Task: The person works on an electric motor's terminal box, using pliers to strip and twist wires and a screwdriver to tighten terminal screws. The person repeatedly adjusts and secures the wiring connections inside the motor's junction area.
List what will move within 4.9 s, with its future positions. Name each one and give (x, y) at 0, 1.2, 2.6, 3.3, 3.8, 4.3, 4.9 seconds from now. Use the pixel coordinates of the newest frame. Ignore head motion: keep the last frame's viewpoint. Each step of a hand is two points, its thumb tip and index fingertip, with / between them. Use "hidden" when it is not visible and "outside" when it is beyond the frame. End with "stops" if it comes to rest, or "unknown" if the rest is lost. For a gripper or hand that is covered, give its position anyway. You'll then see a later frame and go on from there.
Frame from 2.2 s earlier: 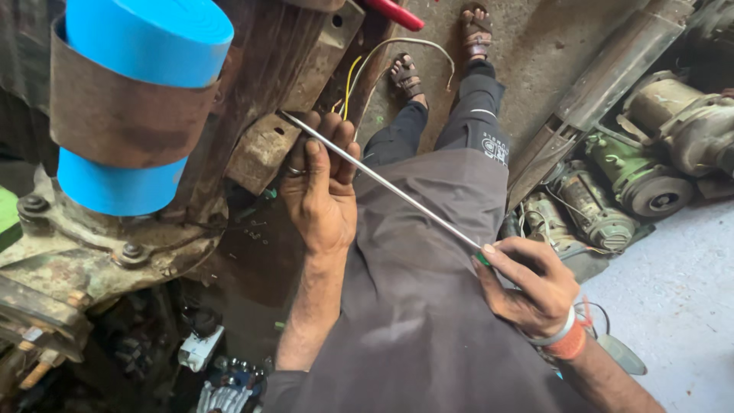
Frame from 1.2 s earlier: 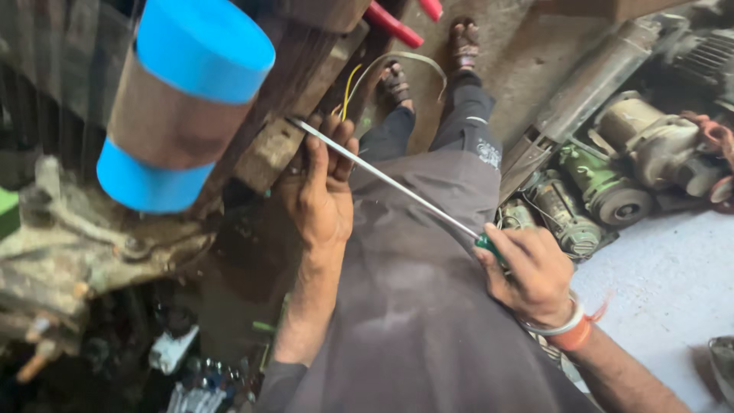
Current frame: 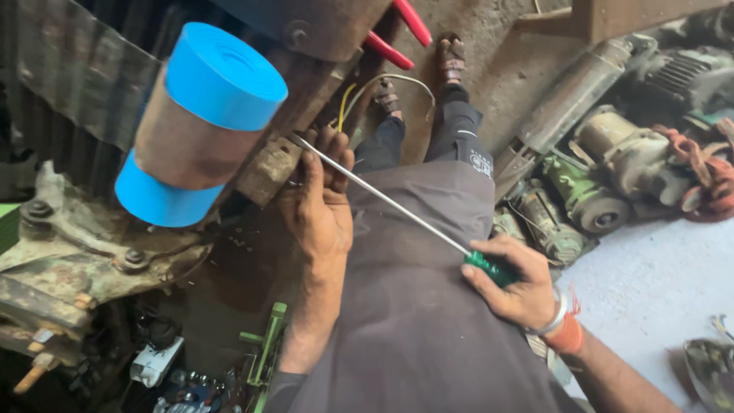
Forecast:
long screwdriver with green handle: (406, 211) (397, 208) (397, 219) (395, 219) (401, 192) (392, 190) (387, 212)
left hand: (310, 155)/(312, 128) (301, 156)/(304, 131) (303, 151)/(304, 133) (302, 157)/(299, 136) (301, 178)/(298, 131) (297, 189)/(288, 129) (292, 155)/(291, 124)
right hand: (469, 270)/(474, 246) (473, 260)/(478, 247) (477, 282)/(480, 252) (470, 269)/(453, 262) (481, 238)/(474, 225) (481, 225)/(462, 224) (466, 263)/(455, 238)

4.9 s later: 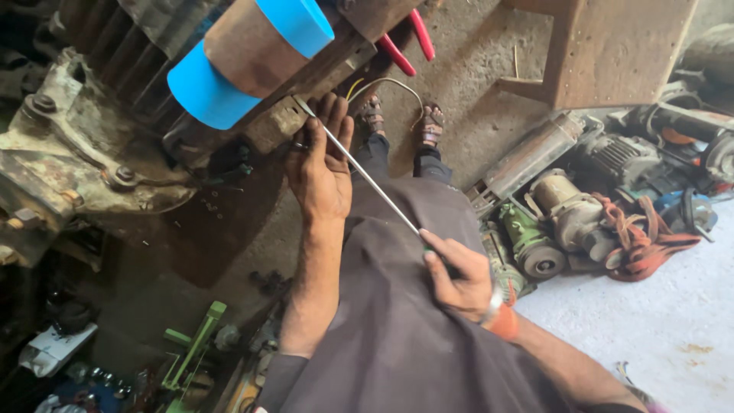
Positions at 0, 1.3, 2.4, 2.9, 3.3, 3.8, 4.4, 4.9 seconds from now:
long screwdriver with green handle: (378, 190) (533, 147) outside stops
bunch of yellow and white wires: (358, 87) (358, 87) (367, 116) (369, 109) (377, 117) (365, 132) (320, 147) (281, 169)
left hand: (313, 121)/(317, 97) (260, 180)/(283, 133) (340, 152)/(357, 141) (357, 174)/(364, 171) (341, 129)/(344, 114) (335, 140)/(340, 136) (297, 196)/(295, 208) (252, 178)/(262, 178)
right hand: (430, 254)/(426, 231) (509, 200)/(519, 184) (391, 152)/(374, 129) (413, 134)/(411, 130) (432, 160)/(428, 150) (423, 180)/(423, 182) (408, 168)/(412, 167) (311, 203)/(287, 190)

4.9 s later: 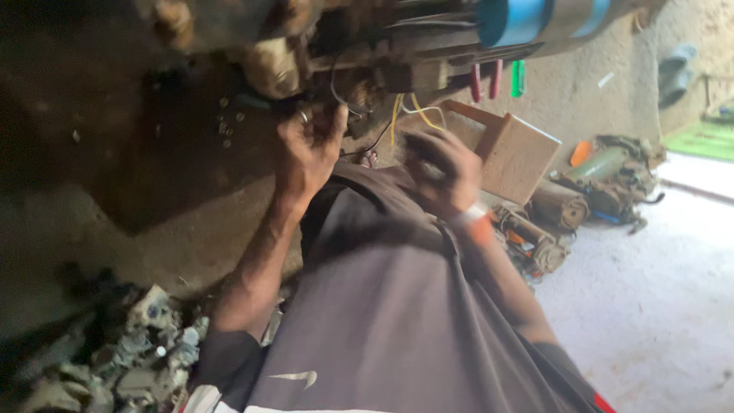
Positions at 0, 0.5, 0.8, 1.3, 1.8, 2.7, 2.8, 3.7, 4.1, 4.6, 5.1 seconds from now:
red-handled pliers: (486, 78) (486, 78) (486, 78) (486, 78) (486, 78) (486, 78) (486, 78) (515, 86) (499, 192) (530, 112) (569, 66)
bunch of yellow and white wires: (411, 112) (418, 96) (427, 105) (429, 112) (486, 121) (504, 113) (498, 112) (499, 107) (475, 102) (500, 116) (448, 97)
black capacitor cable: (335, 83) (358, 65) (341, 56) (359, 60) (416, 68) (398, 46) (401, 47) (439, 44) (392, 53) (410, 44) (416, 34)
left hand: (345, 110)/(341, 117) (338, 115)/(367, 88) (339, 114)/(359, 97) (383, 143)/(379, 130) (446, 183)/(434, 179) (478, 144)/(488, 132) (482, 143)/(486, 134) (465, 103)/(478, 113) (476, 127)/(489, 114) (471, 130)/(475, 125) (475, 146)/(481, 130)
right hand: (412, 159)/(407, 134) (376, 132)/(371, 113) (358, 125)/(365, 88) (386, 149)/(388, 137) (451, 182)/(468, 178) (572, 125)/(584, 124) (527, 103)/(547, 92) (499, 114)/(511, 94) (460, 241)/(451, 206) (493, 150)/(518, 117) (458, 131)/(469, 96)

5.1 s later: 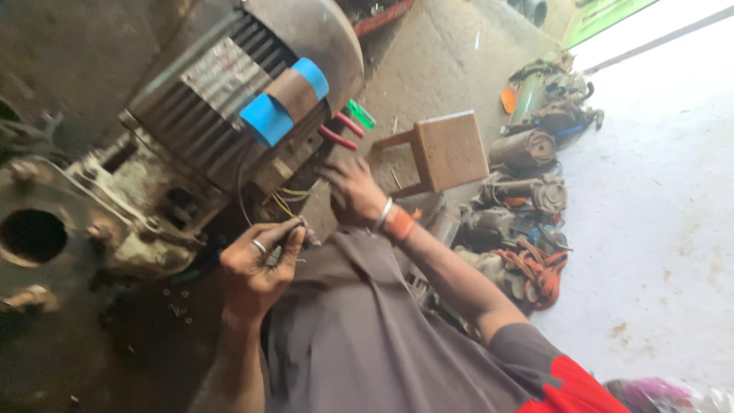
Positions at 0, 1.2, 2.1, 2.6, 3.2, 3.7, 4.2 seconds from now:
bunch of yellow and white wires: (287, 201) (295, 212) (287, 211) (287, 208) (289, 209) (281, 198) (282, 215)
black capacitor cable: (240, 184) (242, 194) (231, 184) (231, 176) (232, 177) (224, 169) (226, 189)
left hand: (300, 231)/(294, 220) (311, 233)/(309, 223) (304, 235)/(303, 225) (303, 231)/(299, 229) (304, 231)/(299, 227) (300, 229)/(295, 221) (298, 240)/(297, 241)
right hand: (337, 198)/(320, 175) (333, 223)/(323, 220) (317, 232)/(317, 225) (330, 234)/(316, 220) (314, 247)/(311, 228) (311, 224)/(313, 220) (311, 248)/(311, 236)

